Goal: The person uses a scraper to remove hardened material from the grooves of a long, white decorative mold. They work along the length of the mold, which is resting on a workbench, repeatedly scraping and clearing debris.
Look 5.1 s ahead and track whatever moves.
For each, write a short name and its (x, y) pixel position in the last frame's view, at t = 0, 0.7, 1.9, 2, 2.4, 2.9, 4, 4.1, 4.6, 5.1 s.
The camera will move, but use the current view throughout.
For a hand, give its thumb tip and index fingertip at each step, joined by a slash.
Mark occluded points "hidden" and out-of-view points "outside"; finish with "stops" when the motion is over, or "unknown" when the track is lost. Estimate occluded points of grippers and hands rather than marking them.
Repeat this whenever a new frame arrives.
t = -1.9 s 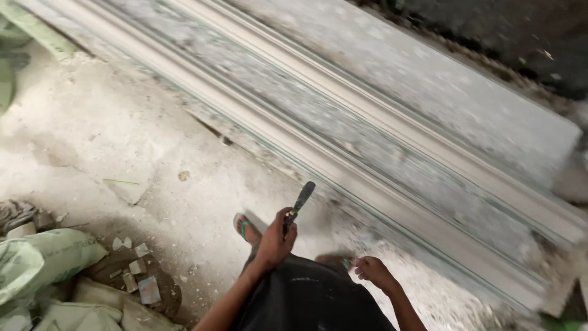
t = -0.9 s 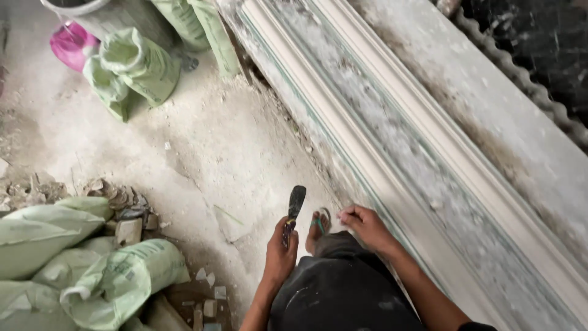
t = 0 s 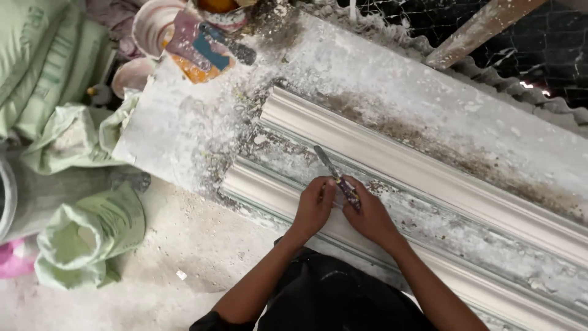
metal scraper with purple and yellow handle: (336, 176) (317, 120) (294, 97) (286, 92) (309, 87) (299, 98) (307, 111) (330, 120) (342, 120) (440, 165)
left hand: (332, 184)/(334, 183) (301, 123)/(299, 104) (270, 103)/(275, 88) (264, 98)/(266, 81) (306, 90)/(316, 101) (280, 97)/(284, 90) (288, 100)/(303, 103) (317, 112)/(328, 113) (325, 109)/(339, 112) (430, 156)/(429, 157)
right hand: (345, 207)/(346, 174) (324, 135)/(325, 120) (300, 107)/(297, 97) (291, 101)/(291, 90) (311, 106)/(309, 116) (400, 207)/(426, 203) (413, 219)/(456, 228) (411, 219)/(453, 226) (409, 212)/(450, 222) (408, 209)/(449, 218)

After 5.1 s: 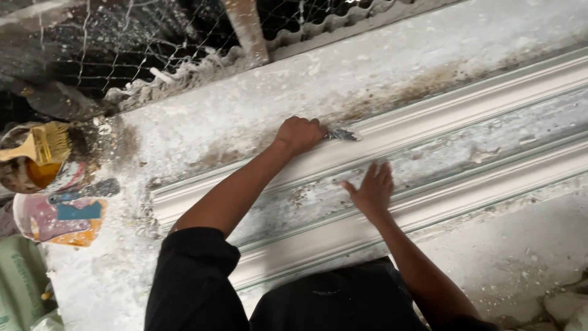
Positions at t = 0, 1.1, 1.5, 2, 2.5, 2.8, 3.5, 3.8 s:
metal scraper with purple and yellow handle: (329, 134) (495, 88) (580, 79) outside outside outside outside outside
left hand: (316, 135)/(317, 134) (481, 89)/(476, 87) (563, 79)/(561, 80) outside outside outside outside outside
right hand: (342, 182)/(377, 161) outside outside outside outside outside outside outside

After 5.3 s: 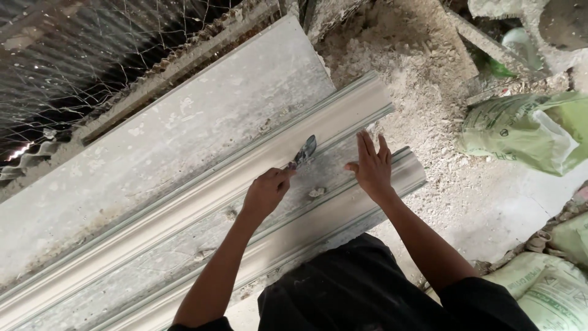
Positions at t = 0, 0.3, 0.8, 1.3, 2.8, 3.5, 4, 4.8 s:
metal scraper with purple and yellow handle: (299, 158) (312, 153) (336, 138) (374, 117) outside outside outside outside
left hand: (288, 181)/(294, 172) (305, 173)/(308, 170) (330, 160)/(333, 153) (371, 135)/(372, 133) outside outside outside outside
right hand: (345, 164)/(360, 135) (347, 164)/(360, 135) (350, 163)/(361, 133) (357, 158)/(362, 136) (292, 216)/(289, 206) outside outside outside/(27, 330)

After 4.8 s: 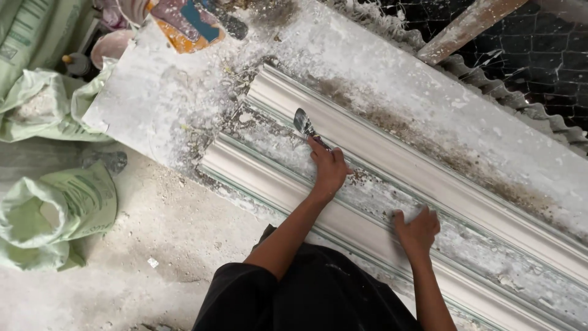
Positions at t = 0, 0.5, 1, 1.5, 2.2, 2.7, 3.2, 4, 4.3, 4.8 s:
metal scraper with purple and yellow handle: (312, 134) (300, 117) (280, 106) (274, 100) (277, 114) (276, 108) (293, 118) (322, 131) (330, 136) (376, 159)
left hand: (338, 149)/(308, 139) (328, 131)/(298, 121) (307, 121)/(279, 111) (300, 113)/(272, 105) (269, 129)/(266, 120) (261, 110)/(263, 101) (279, 119)/(280, 112) (307, 132)/(309, 125) (316, 139)/(316, 131) (362, 163)/(363, 154)
right hand: (398, 211)/(426, 205) (401, 213)/(430, 214) (398, 211)/(433, 215) (397, 209)/(430, 213) (398, 207)/(434, 211) (397, 209)/(439, 216) (396, 210)/(442, 211) (395, 207)/(442, 207) stops

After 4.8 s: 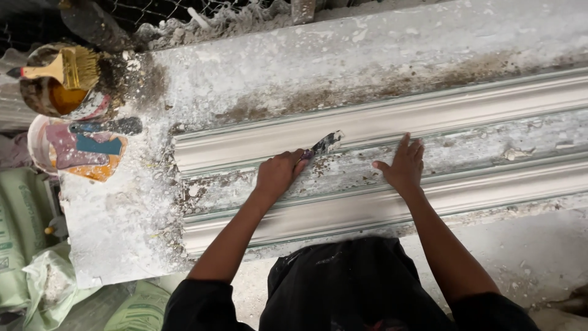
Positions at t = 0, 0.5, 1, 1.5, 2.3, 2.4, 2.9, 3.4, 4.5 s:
metal scraper with purple and yellow handle: (315, 149) (371, 139) (419, 130) (462, 128) (541, 117) (549, 118) outside outside outside
left hand: (306, 162)/(302, 153) (362, 150)/(357, 144) (410, 142)/(403, 135) (455, 140)/(446, 133) (529, 130)/(517, 125) (539, 130)/(527, 124) outside outside outside
right hand: (373, 163)/(410, 134) (378, 161)/(418, 132) (479, 150)/(517, 130) (512, 138)/(548, 119) (563, 145)/(585, 128) (583, 144)/outside outside outside outside

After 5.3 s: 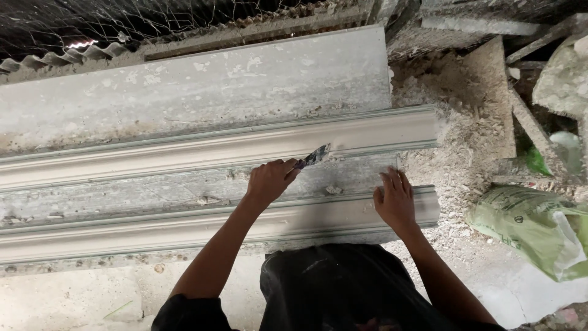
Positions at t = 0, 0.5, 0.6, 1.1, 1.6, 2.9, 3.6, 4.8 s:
metal scraper with purple and yellow handle: (306, 161) (314, 160) (315, 160) (310, 160) (297, 160) (361, 156) (383, 88) (352, 95)
left hand: (298, 171)/(293, 166) (306, 170)/(302, 163) (307, 169)/(302, 164) (303, 171)/(299, 163) (287, 170)/(285, 161) (353, 165)/(349, 159) (369, 98)/(379, 89) (350, 91)/(335, 95)
right hand: (378, 189)/(383, 174) (380, 187)/(391, 167) (381, 187)/(391, 168) (375, 186)/(388, 170) (365, 190)/(377, 174) (355, 197)/(370, 181) (352, 201)/(368, 186) (357, 196)/(369, 182)

